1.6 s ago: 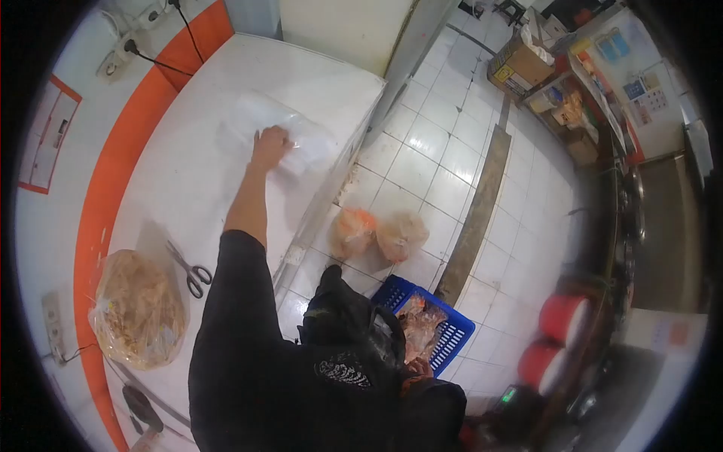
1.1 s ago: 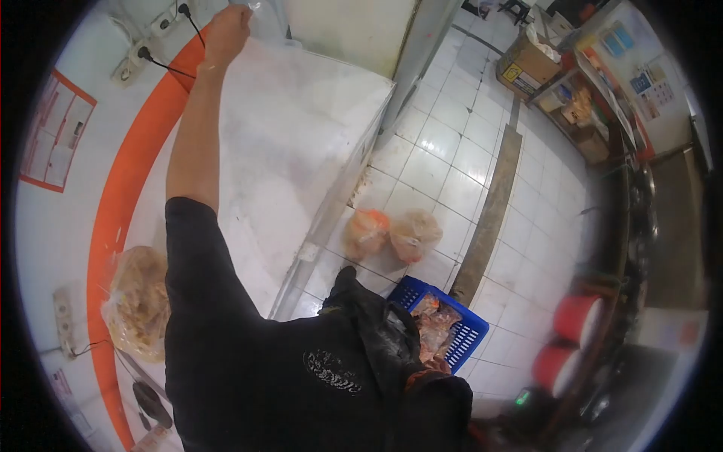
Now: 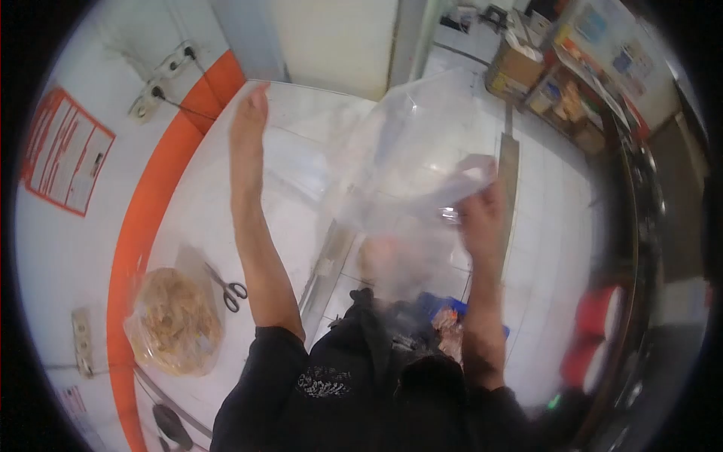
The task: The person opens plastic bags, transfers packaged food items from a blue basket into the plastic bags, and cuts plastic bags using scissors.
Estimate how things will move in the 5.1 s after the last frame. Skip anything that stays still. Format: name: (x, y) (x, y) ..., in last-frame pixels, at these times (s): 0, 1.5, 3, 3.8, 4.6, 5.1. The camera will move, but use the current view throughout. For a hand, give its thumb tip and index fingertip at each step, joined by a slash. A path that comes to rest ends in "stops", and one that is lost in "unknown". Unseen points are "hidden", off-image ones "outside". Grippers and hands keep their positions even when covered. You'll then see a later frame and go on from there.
clear plastic bag: (407, 164) (490, 319) (429, 321) (409, 334) (415, 325) (428, 316)
plastic-wrapped meat pack: hidden (448, 363) (448, 363) (448, 363) (445, 367) (417, 371)
left hand: (280, 102)/(286, 93) (474, 317)/(469, 314) (413, 306)/(420, 298) (389, 307)/(397, 306) (410, 317)/(409, 308) (422, 320)/(417, 316)
right hand: (458, 188)/(458, 166) (483, 339)/(482, 334) (431, 327)/(438, 325) (417, 355)/(422, 353) (434, 368)/(440, 373) (426, 375)/(421, 368)

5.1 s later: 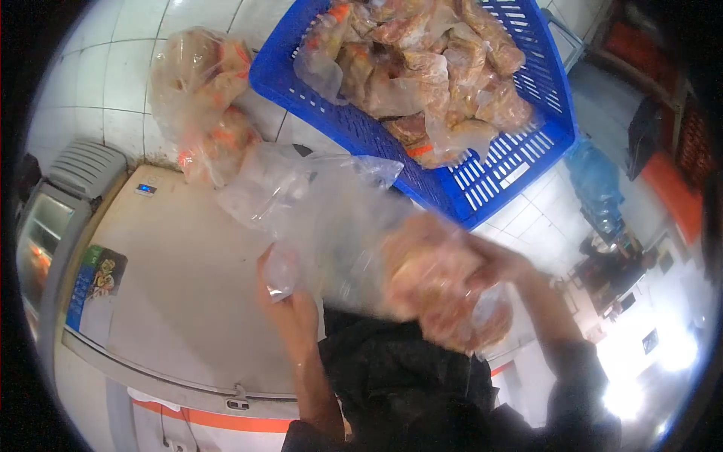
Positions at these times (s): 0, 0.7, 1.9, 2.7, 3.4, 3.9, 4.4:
clear plastic bag: (288, 198) (330, 231) (321, 175) (286, 186) (310, 179) (300, 174) (294, 178)
plastic-wrapped meat pack: (441, 282) (296, 205) hidden hidden hidden hidden hidden
plastic-wrapped meat pack: (505, 107) (505, 107) (506, 154) (311, 235) hidden hidden hidden
plastic-wrapped meat pack: (425, 77) (425, 77) (425, 77) (425, 77) (425, 77) (461, 129) (340, 209)
left hand: (292, 257)/(282, 255) (340, 346)/(310, 325) (294, 240)/(291, 231) (288, 302)/(288, 279) (295, 241)/(296, 225) (286, 229)/(287, 213) (278, 235)/(280, 219)
right hand: (464, 269)/(441, 244) (302, 200)/(303, 187) (530, 154)/(507, 139) (298, 207)/(299, 237) (410, 128)/(444, 101) (485, 141)/(479, 143) (378, 213)/(376, 217)

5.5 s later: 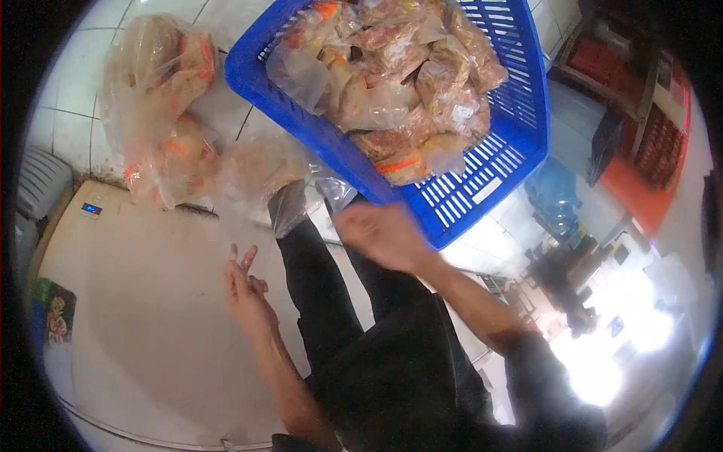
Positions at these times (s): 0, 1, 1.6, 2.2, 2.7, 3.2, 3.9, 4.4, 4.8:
clear plastic bag: (271, 186) (261, 180) (265, 174) (264, 175) (265, 169) (253, 171) (254, 166) (170, 149) (186, 152)
plastic-wrapped meat pack: (445, 68) (441, 161) (261, 173) hidden hidden hidden hidden hidden hidden
plastic-wrapped meat pack: (478, 51) (478, 51) (478, 51) (467, 41) (455, 133) (269, 215) hidden hidden hidden
left hand: (230, 263)/(233, 248) (227, 254)/(230, 236) (225, 251)/(229, 234) (239, 233)/(241, 219) (231, 234)/(234, 219) (227, 239)/(234, 225) (228, 241)/(234, 227) (124, 191)/(138, 191) (179, 222)/(160, 206)
right hand: (349, 214)/(347, 197) (444, 191)/(437, 163) (244, 227)/(240, 220) (458, 62)/(485, 52) (471, 149)/(461, 141) (274, 196)/(275, 190) (306, 170)/(313, 169) (183, 184)/(193, 181) (210, 189)/(214, 187)

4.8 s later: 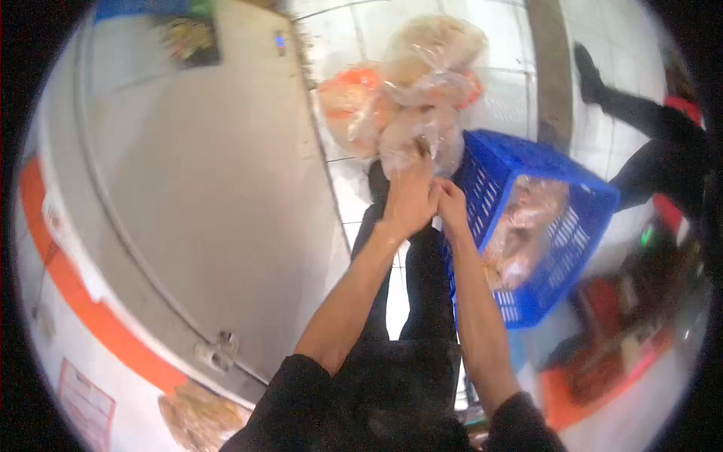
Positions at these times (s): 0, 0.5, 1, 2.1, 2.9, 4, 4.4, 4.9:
left hand: (436, 189)/(426, 163) (117, 354)/(105, 344) unknown
right hand: (435, 186)/(430, 184) (479, 308)/(476, 299) (541, 354)/(540, 340) unknown

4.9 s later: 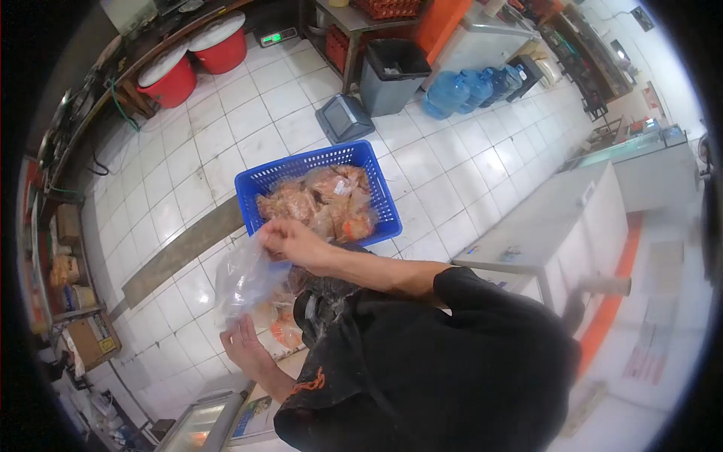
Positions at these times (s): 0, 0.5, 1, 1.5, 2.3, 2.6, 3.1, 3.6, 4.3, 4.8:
clear plastic bag: (249, 282) (230, 308) (220, 325) (243, 312) (279, 308) (297, 293) (324, 293) (302, 288) (315, 288) (304, 288)
plastic-wrapped meat pack: hidden hidden hidden hidden (290, 204) (290, 204) (295, 207) (308, 220) (305, 290) (287, 283)
left hand: (229, 323)/(235, 327) (225, 348)/(219, 348) (220, 377)/(224, 385) (245, 327)/(221, 330) (322, 342)/(323, 347) (286, 342)/(294, 340) (322, 322)/(329, 318) (300, 314)/(306, 311) (339, 284)/(335, 283) (311, 306)/(315, 305)
right hand: (261, 241)/(259, 242) (230, 257)/(228, 246) (217, 248)/(214, 232) (208, 293)/(201, 267) (284, 273)/(274, 270) (301, 266)/(298, 263) (291, 214)/(294, 202) (316, 213)/(318, 222) (316, 298)/(320, 306) (270, 217)/(269, 204)

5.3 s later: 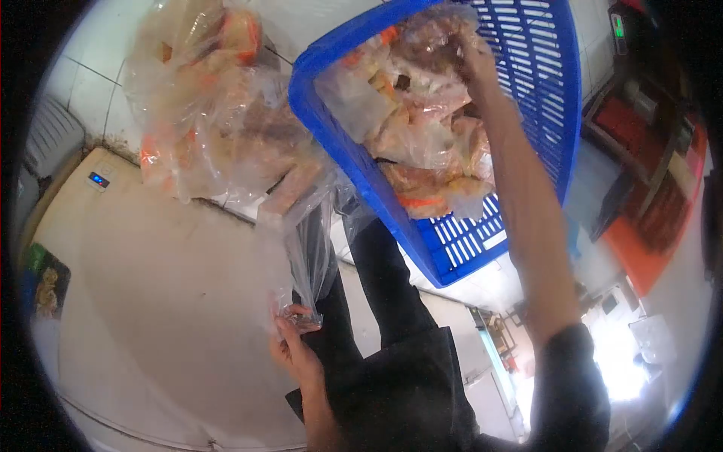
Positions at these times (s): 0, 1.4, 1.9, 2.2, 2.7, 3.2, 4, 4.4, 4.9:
clear plastic bag: (299, 232) (306, 223) (303, 209) (304, 215) (300, 213) (286, 234) (295, 225) (305, 213) (300, 222)
plastic-wrapped meat pack: (433, 36) (304, 193) hidden hidden hidden hidden hidden hidden hidden
plastic-wrapped meat pack: hidden (483, 58) (461, 43) (453, 47) (528, 101) (314, 259) (298, 209) (312, 196) (302, 211)
plastic-wrapped meat pack: (423, 81) (423, 81) (423, 81) (423, 81) (423, 81) (423, 81) (423, 81) (416, 58) (425, 274)
left hand: (280, 321)/(277, 296) (297, 321)/(294, 296) (308, 302)/(300, 280) (290, 295)/(284, 269) (274, 300)/(268, 268) (282, 301)/(279, 279) (276, 303)/(274, 281) (281, 289)/(275, 267) (273, 292)/(272, 272)
right hand: (452, 37)/(454, 39) (304, 231)/(332, 217) (458, 61)/(486, 27) (455, 61)/(476, 36) (540, 120)/(530, 106) (326, 275)/(334, 231) (435, 89)/(448, 68) (404, 59)/(400, 31) (439, 294)/(433, 230)

